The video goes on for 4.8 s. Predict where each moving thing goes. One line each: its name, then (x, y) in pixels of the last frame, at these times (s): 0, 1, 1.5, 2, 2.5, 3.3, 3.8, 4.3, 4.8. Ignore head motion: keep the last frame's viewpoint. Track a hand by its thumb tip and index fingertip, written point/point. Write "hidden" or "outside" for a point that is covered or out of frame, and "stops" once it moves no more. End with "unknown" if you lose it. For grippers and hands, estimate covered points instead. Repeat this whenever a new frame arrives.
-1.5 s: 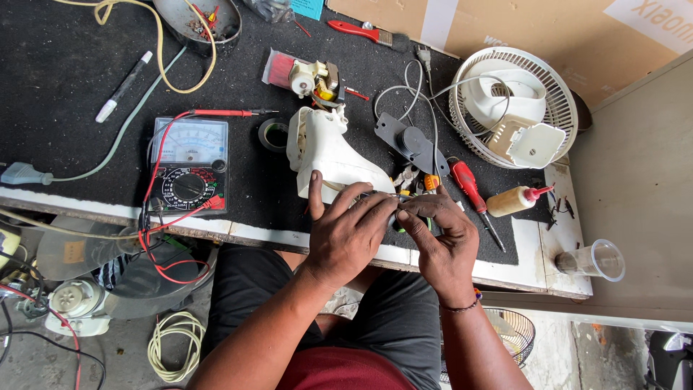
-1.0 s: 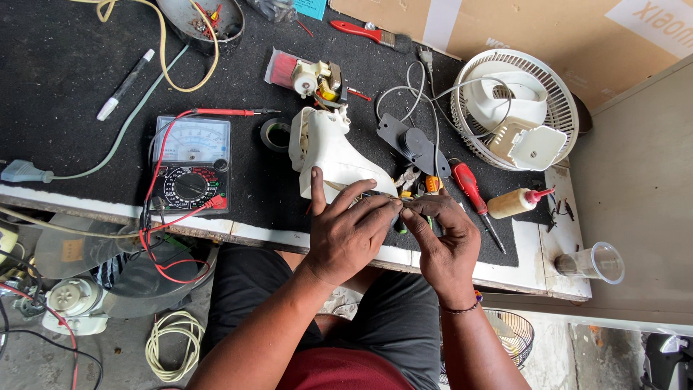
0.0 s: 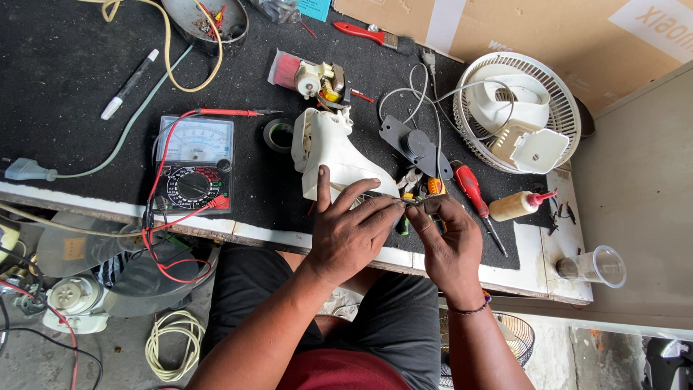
right hand: (413, 207)/(415, 217) (414, 212)/(413, 226) (419, 208)/(428, 203) (419, 202)/(418, 196) (413, 200)/(410, 195) (411, 205)/(414, 209) (420, 215)/(427, 198) (420, 203)/(413, 200) (412, 213)/(408, 218)

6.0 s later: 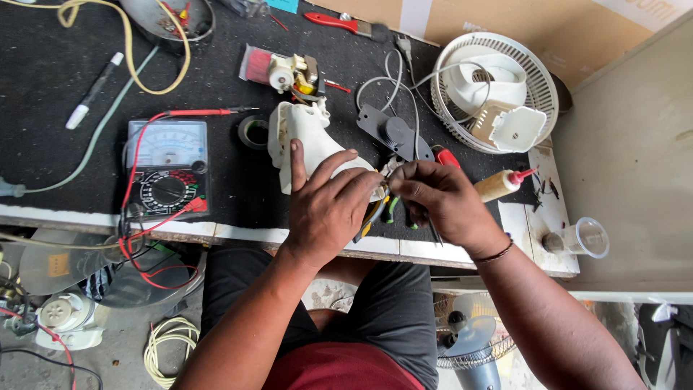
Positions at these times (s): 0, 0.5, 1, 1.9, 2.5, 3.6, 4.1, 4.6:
small white wire connector cap: (447, 192) (447, 192) (441, 196) (425, 204) (398, 194) (395, 191) (393, 189) (390, 188)
left hand: (378, 182)/(382, 177) (378, 186)/(385, 180) (375, 186)/(383, 182) (379, 191)/(385, 187) (384, 192)/(387, 190) (382, 191)/(387, 187) (383, 188)/(386, 187) (385, 188)/(389, 180)
right hand: (396, 187)/(395, 192) (474, 194)/(473, 184) (448, 194)/(454, 187) (424, 211)/(428, 202) (401, 196)/(404, 191) (400, 199)/(399, 189) (400, 194)/(395, 190) (399, 193)/(393, 191)

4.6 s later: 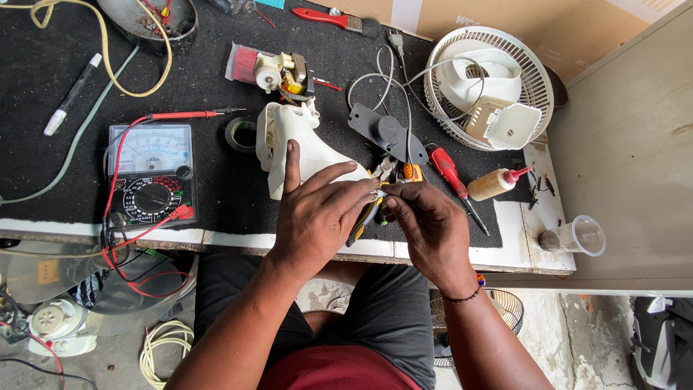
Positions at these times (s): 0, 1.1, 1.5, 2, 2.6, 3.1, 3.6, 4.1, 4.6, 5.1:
small white wire connector cap: (381, 193) (381, 191) hidden hidden hidden (377, 175) (382, 182) (374, 185) (374, 175) (374, 167)
left hand: (376, 192)/(379, 184) (373, 190)/(373, 190) (374, 189)/(374, 189) (377, 193)/(385, 179) (378, 187)/(378, 182) (374, 186)/(373, 182) (376, 188)/(374, 184) (377, 192)/(379, 172) (370, 180)/(369, 175) (372, 172)/(372, 167)
right hand: (390, 197)/(385, 195) (390, 193)/(384, 191) (387, 191)/(385, 207) (391, 189)/(386, 214) (411, 174)/(395, 188) (448, 203)/(456, 196) (389, 194)/(386, 172) (383, 184)/(379, 186) (352, 247)/(353, 219) (362, 250)/(372, 236)

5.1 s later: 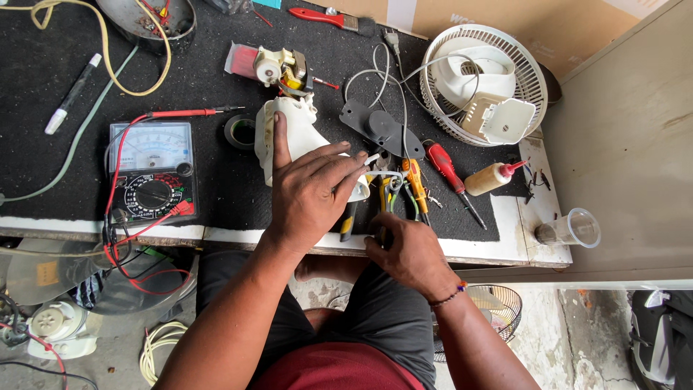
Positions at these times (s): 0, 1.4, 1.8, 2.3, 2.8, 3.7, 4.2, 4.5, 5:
yellow and black pliers: (370, 208) (395, 216) (413, 232) (491, 248) (422, 158) (413, 166) (415, 165) (416, 201) (397, 222)
small white wire connector cap: (371, 159) (369, 166) (374, 172) stops
left hand: (369, 164)/(369, 159) (365, 171)/(363, 166) (366, 175)/(368, 177) (363, 179)/(368, 180) (371, 184)/(372, 179) (366, 185)/(370, 184) (373, 184)/(376, 178) (367, 177)/(368, 174) (363, 179)/(369, 177)
right hand: (360, 243)/(370, 230) (388, 251)/(410, 225) (433, 270)/(420, 239) (477, 298)/(452, 234) (383, 183)/(393, 177) (380, 180)/(384, 164) (382, 183)/(381, 176) (398, 217)/(395, 203) (392, 255)/(398, 213)

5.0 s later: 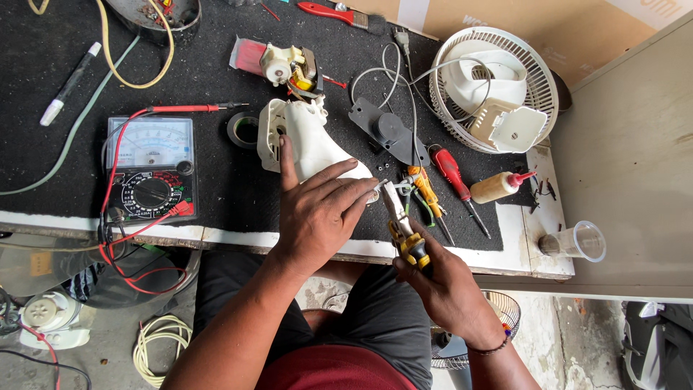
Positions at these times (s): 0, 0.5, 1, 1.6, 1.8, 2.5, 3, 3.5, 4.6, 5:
yellow and black pliers: (404, 233) (402, 234) (405, 237) (405, 229) (404, 229) (406, 225) (405, 226) (406, 228) (445, 236) (554, 235)
left hand: (371, 187)/(377, 186) (370, 190)/(377, 191) (373, 191)/(380, 191) (381, 189)/(386, 188) (382, 190)/(387, 188) (388, 188)/(389, 183) (384, 187)/(386, 182) (376, 188)/(385, 185) stops
right hand: (397, 264)/(404, 221) (390, 269)/(394, 228) (395, 275)/(389, 231) (385, 258)/(389, 228) (385, 259)/(391, 233) (398, 247)/(392, 245) (392, 259)/(389, 236) (395, 259)/(391, 242) (426, 259)/(424, 222) (538, 237)/(541, 229)

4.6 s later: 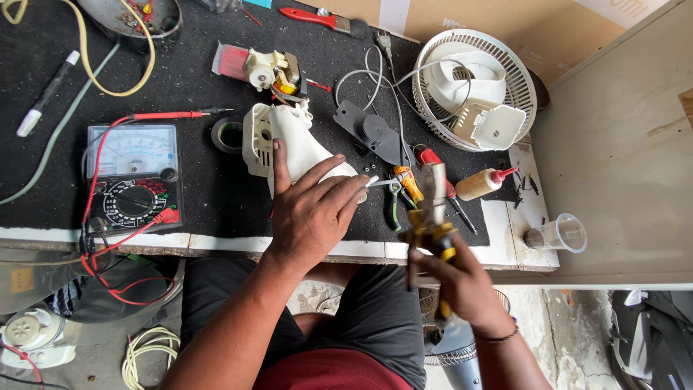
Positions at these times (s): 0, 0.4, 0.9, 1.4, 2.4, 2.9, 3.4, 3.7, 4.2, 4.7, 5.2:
white plastic fan base housing: (301, 152) (303, 152) (301, 158) (306, 163) (312, 120) (313, 104) (306, 106) (309, 106) (320, 113) (320, 115) (326, 103)
yellow and black pliers: (432, 233) (537, 228) (500, 218) (497, 231) stops
gray power cord: (398, 106) (401, 109) (379, 85) stops
small white wire connector cap: (371, 180) (374, 181) (392, 114) stops
left hand: (362, 186)/(369, 182) (364, 188)/(366, 182) (325, 198)/(314, 175) (312, 212)/(289, 178) (302, 127)/(317, 109) (280, 103)/(353, 92) (286, 120)/(349, 100) (295, 123)/(354, 99) (306, 106)/(359, 98) (293, 101)/(351, 95) (310, 102)/(340, 92)
right hand: (414, 257)/(411, 221) (522, 231)/(525, 223) (486, 219)/(514, 204) (362, 212)/(373, 194) (357, 160)/(349, 158) (376, 175)/(382, 169) (335, 164)/(331, 142) (339, 163)/(335, 146) (354, 169)/(342, 157) (404, 165)/(406, 162) (357, 159)/(349, 153)

